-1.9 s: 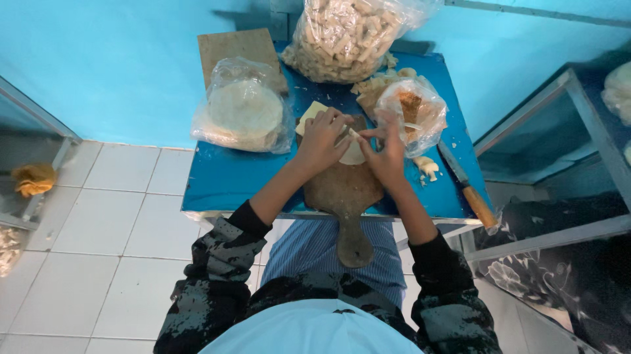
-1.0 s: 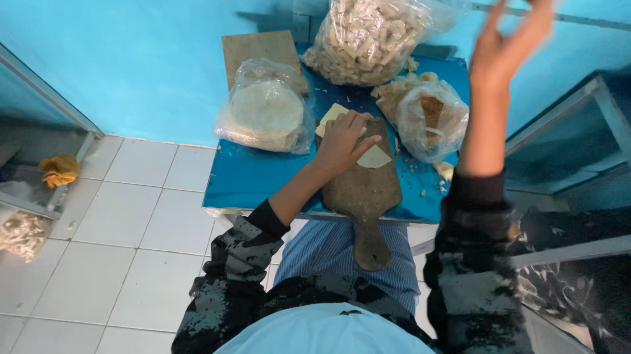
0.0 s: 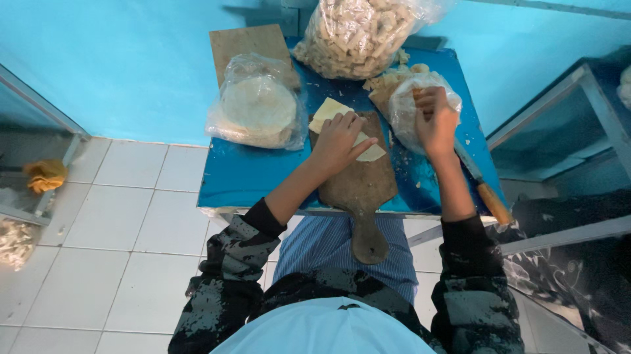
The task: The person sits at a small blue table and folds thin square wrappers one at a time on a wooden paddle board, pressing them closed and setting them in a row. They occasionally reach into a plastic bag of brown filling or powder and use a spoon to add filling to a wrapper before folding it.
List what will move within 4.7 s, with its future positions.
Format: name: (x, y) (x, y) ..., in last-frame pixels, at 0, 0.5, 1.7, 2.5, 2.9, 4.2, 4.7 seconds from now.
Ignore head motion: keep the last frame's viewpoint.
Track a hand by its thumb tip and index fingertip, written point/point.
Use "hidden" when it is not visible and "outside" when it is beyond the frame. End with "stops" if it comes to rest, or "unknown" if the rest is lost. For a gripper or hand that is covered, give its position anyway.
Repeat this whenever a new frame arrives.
small white plastic spoon: (435, 111) (442, 103) (374, 153) (423, 117) stops
left hand: (375, 141)/(361, 123) (371, 140)/(358, 132) (349, 150)/(344, 142) (361, 141)/(361, 136) (361, 152)/(359, 149) (361, 151)/(360, 148) (358, 145)/(358, 142)
right hand: (420, 110)/(426, 94) (427, 112)/(442, 99) (393, 173)/(395, 169) (431, 136)/(443, 117) (379, 154)/(387, 131) (372, 156)/(374, 128) (372, 148)/(371, 120)

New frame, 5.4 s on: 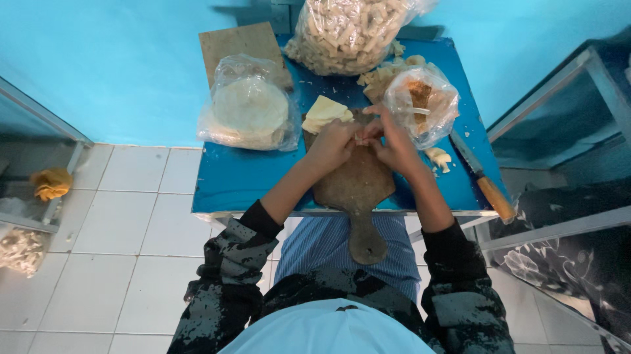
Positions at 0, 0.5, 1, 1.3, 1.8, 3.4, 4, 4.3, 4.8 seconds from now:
small bunch of pale wrappers: (327, 111) (327, 111) (327, 111) (343, 115) (343, 117) (335, 113) (326, 109) (327, 107) (346, 84)
left hand: (352, 143)/(360, 136) (352, 140)/(351, 138) (352, 138)/(352, 134) (344, 116)/(345, 108) (350, 125)/(352, 102) (340, 96)/(334, 87) (315, 87)/(320, 84) (316, 88)/(323, 86) (346, 92)/(341, 91)
right hand: (368, 142)/(366, 111) (366, 142)/(364, 118) (367, 142)/(361, 132) (360, 133)/(365, 100) (366, 130)/(375, 99) unknown

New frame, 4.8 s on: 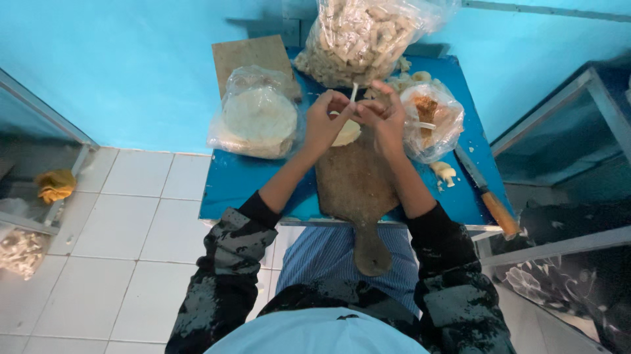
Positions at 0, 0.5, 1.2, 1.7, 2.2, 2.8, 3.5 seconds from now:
small bunch of pale wrappers: (353, 97) (354, 102) (353, 107) (354, 112) (334, 101) (359, 116) (346, 107)
thin pale wrapper: hidden hidden hidden (365, 109) (363, 155) (358, 162) (358, 162)
thin pale wrapper: hidden hidden hidden hidden hidden (366, 118) (362, 154)
left hand: (352, 105)/(347, 103) (346, 110)/(344, 108) (353, 115)/(347, 102) (348, 111)/(341, 96) (328, 97)/(320, 83) (358, 122)/(350, 103) (339, 105)/(334, 96)
right hand: (359, 110)/(375, 84) (359, 113)/(376, 86) (359, 115)/(375, 90) (375, 112)/(384, 90) (374, 154)/(366, 130) (360, 136)/(378, 110) (372, 161)/(368, 138)

